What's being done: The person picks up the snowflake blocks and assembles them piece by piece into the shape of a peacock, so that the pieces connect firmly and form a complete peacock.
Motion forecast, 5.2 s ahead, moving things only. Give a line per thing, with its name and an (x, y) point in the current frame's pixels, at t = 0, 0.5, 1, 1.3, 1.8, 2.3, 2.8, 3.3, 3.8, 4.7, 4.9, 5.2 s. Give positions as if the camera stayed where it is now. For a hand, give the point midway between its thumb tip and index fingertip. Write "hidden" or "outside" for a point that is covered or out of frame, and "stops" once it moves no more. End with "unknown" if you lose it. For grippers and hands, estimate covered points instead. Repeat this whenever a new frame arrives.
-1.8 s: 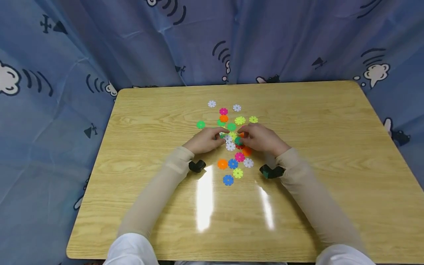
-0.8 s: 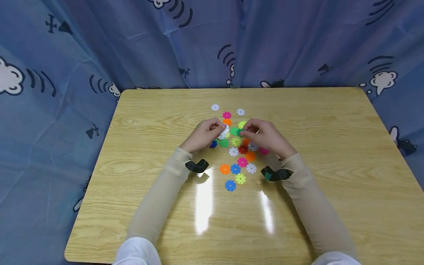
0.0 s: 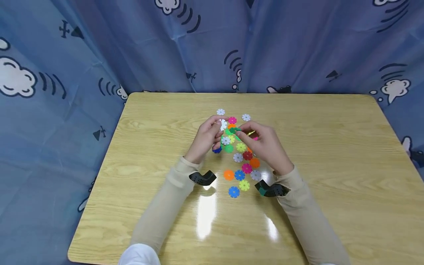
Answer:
dark green snowflake block: (234, 130) (234, 131) (234, 132) (232, 129) (230, 124) (230, 123) (228, 121) (232, 123) (233, 124) (228, 118) stops
yellow snowflake block: (241, 147) (241, 147) (241, 147) (241, 147) (241, 147) (239, 147) (235, 130) (234, 129) (233, 130) (231, 123) stops
white snowflake block: (238, 158) (238, 158) (238, 158) (238, 158) (238, 158) (238, 158) (238, 158) (238, 158) (238, 158) (238, 158) (236, 157) (237, 140)
right hand: (244, 132) (242, 133) (242, 134) (243, 132) (248, 144) (248, 146) (244, 131) (244, 132) (242, 132) (244, 156) (244, 157) (243, 143)

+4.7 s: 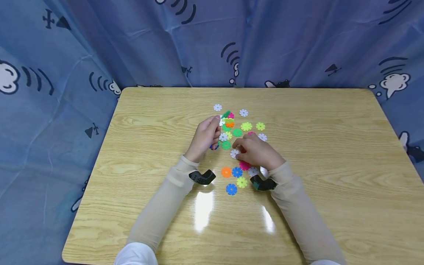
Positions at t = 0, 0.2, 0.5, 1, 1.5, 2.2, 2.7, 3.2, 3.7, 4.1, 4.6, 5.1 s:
white snowflake block: (221, 121) (221, 121) (219, 120) (226, 122) (226, 123) (221, 117) (236, 138) (238, 145) (238, 147) (235, 143) (233, 135) (226, 122)
dark green snowflake block: (226, 115) (225, 113) (223, 113) (230, 115) (232, 117) (224, 108) (245, 135) (248, 144) (247, 146) (244, 143) (242, 136) (233, 117)
yellow snowflake block: (229, 121) (229, 120) (228, 119) (235, 120) (236, 121) (229, 113) (246, 143) (247, 152) (246, 153) (241, 150) (240, 142) (236, 124)
white snowflake block: (235, 154) (234, 155) (235, 138) (236, 127) (234, 126) (228, 121) (240, 147) (240, 155) (239, 157) (233, 152) (232, 144) (232, 130)
orange snowflake block: (227, 172) (227, 172) (227, 172) (227, 172) (227, 172) (226, 167) (245, 128) (242, 136) (242, 138) (241, 136) (239, 128) (226, 114)
left hand: (226, 124) (226, 123) (226, 123) (232, 126) (234, 128) (228, 122) (237, 142) (238, 148) (238, 148) (237, 142) (236, 135) (231, 126)
right hand: (242, 153) (242, 154) (240, 140) (242, 129) (240, 130) (233, 167) (251, 130) (250, 132) (250, 134) (250, 132) (247, 125) (245, 139)

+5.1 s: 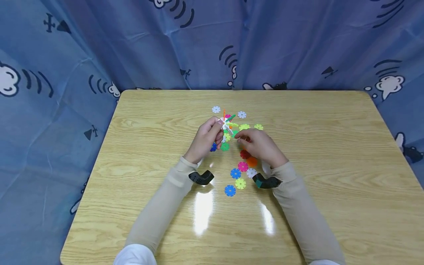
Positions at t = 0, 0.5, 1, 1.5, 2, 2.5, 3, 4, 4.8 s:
white snowflake block: (224, 124) (226, 127) (227, 126) (237, 139) (237, 144) (237, 146) (236, 147) (234, 145) (218, 121)
dark green snowflake block: (231, 119) (236, 124) (235, 122) (246, 140) (245, 148) (245, 151) (245, 153) (243, 149) (226, 115)
yellow snowflake block: (233, 125) (235, 131) (236, 129) (243, 147) (240, 153) (239, 155) (237, 155) (237, 154) (227, 123)
white snowflake block: (230, 131) (231, 136) (231, 135) (236, 149) (233, 152) (232, 154) (231, 155) (230, 153) (222, 128)
orange snowflake block: (224, 115) (232, 119) (230, 119) (244, 133) (246, 140) (246, 144) (245, 145) (244, 141) (219, 111)
light green snowflake block: (225, 147) (228, 152) (230, 151) (251, 122) (243, 134) (242, 138) (240, 140) (238, 137) (213, 113)
left hand: (229, 127) (234, 127) (234, 126) (243, 138) (245, 142) (244, 145) (242, 146) (240, 144) (226, 122)
right hand: (243, 140) (234, 153) (237, 151) (259, 120) (251, 131) (251, 134) (247, 138) (246, 133) (252, 140)

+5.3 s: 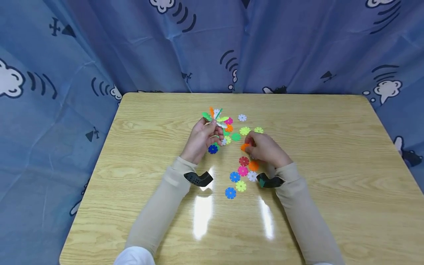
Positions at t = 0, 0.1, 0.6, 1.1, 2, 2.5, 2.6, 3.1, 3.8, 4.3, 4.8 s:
white snowflake block: (215, 121) (215, 120) (216, 120) (217, 121) (223, 125) (218, 122) (217, 122) (221, 125) (222, 125) (225, 126) (225, 127)
dark green snowflake block: (219, 113) (221, 113) (221, 112) (222, 112) (227, 116) (222, 114) (222, 114) (226, 117) (228, 118) (231, 120) (231, 120)
yellow snowflake block: (223, 119) (223, 120) (225, 117) (227, 118) (231, 122) (227, 119) (226, 119) (229, 122) (231, 124) (234, 127) (234, 127)
white snowflake block: (222, 125) (221, 125) (225, 125) (226, 125) (230, 129) (225, 125) (224, 125) (227, 129) (228, 131) (231, 133) (231, 133)
orange snowflake block: (212, 112) (215, 111) (213, 111) (215, 111) (219, 117) (216, 114) (215, 114) (220, 116) (222, 117) stops
light green snowflake block: (207, 116) (209, 114) (208, 114) (209, 115) (214, 121) (211, 117) (211, 117) (215, 119) (217, 121) stops
orange snowflake block: (244, 147) (243, 143) (235, 129) (236, 129) (238, 130) (232, 129) (230, 129) (232, 134) (234, 135) (237, 138) (236, 138)
pink snowflake block: (251, 140) (251, 140) (251, 140) hidden hidden hidden hidden (250, 139) (246, 128) stops
left hand: (223, 121) (222, 120) (226, 121) (227, 121) (232, 128) (225, 123) (224, 123) (228, 126) (229, 127) stops
right hand: (252, 147) (251, 143) (246, 125) (244, 128) (245, 128) (244, 128) (248, 129) (258, 141) (255, 127) (252, 125) (251, 126)

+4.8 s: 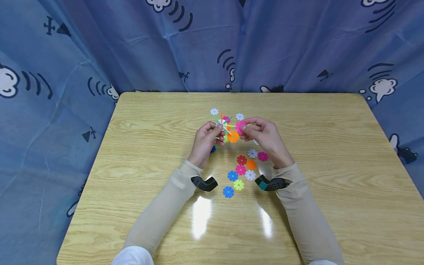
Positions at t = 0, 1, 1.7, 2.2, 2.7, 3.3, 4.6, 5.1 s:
dark green snowflake block: (229, 119) (227, 121) (226, 120) (228, 122) (233, 128) (235, 130) (228, 127) (229, 129)
yellow snowflake block: (231, 126) (229, 128) (228, 127) (229, 128) (234, 134) (235, 136) (226, 132) (226, 134)
white snowflake block: (228, 132) (224, 133) (223, 132) (224, 133) (229, 139) (229, 141) (218, 134) (218, 135)
orange snowflake block: (222, 118) (221, 119) (220, 116) (222, 117) (229, 123) stops
orange snowflake block: (233, 137) (228, 139) (227, 138) (228, 140) (231, 146) (232, 148) (216, 142) (216, 143)
pink snowflake block: (241, 127) (236, 128) (235, 128) (236, 130) (241, 137) (243, 140) (229, 139) (229, 140)
white snowflake block: (256, 142) (256, 142) (256, 142) (259, 136) (248, 124) (243, 128) (237, 128) (237, 131)
white snowflake block: (252, 153) (252, 153) (252, 153) (252, 153) (252, 153) (252, 153) (253, 150) (255, 124)
right hand: (248, 125) (252, 122) (264, 142) (263, 137) (257, 120) (252, 124) (258, 152) (257, 125)

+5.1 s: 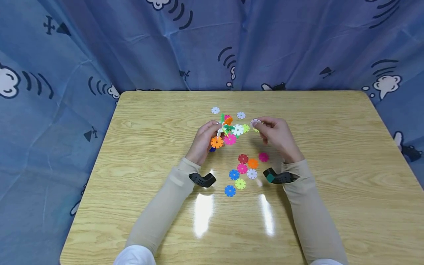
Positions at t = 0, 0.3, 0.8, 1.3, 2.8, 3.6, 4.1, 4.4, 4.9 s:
white snowflake block: (221, 126) (225, 130) (227, 132) (229, 135) (223, 129) (231, 140) stops
dark green snowflake block: (230, 128) (233, 132) (235, 135) (237, 140) (231, 133) (237, 145) stops
yellow snowflake block: (227, 133) (228, 137) (231, 140) (231, 143) (227, 137) (231, 148) stops
white snowflake block: (219, 134) (221, 137) (223, 140) (224, 142) (219, 137) (224, 145) stops
orange snowflake block: (229, 121) (233, 126) (235, 129) (237, 133) (231, 126) (240, 139) stops
light green snowflake block: (223, 118) (227, 122) (230, 124) (234, 128) (227, 122) (237, 133) stops
orange snowflake block: (217, 142) (218, 146) (219, 147) (220, 149) (215, 145) (218, 151) stops
pink snowflake block: (230, 139) (231, 143) (233, 148) (233, 151) (229, 146) (230, 156) stops
white snowflake block: (238, 130) (241, 135) (243, 140) (243, 145) (239, 138) (242, 152) stops
white snowflake block: (256, 123) (253, 122) (245, 127) (244, 131) (239, 124) (248, 139) (249, 141) stops
red snowflake block: (243, 158) (243, 158) (243, 158) (243, 158) (248, 146) (248, 128) (246, 130) stops
left hand: (228, 128) (232, 131) (234, 133) (237, 136) (231, 131) (239, 139) stops
right hand: (258, 124) (259, 118) (252, 124) (249, 127) (253, 146) (255, 123) (252, 124) stops

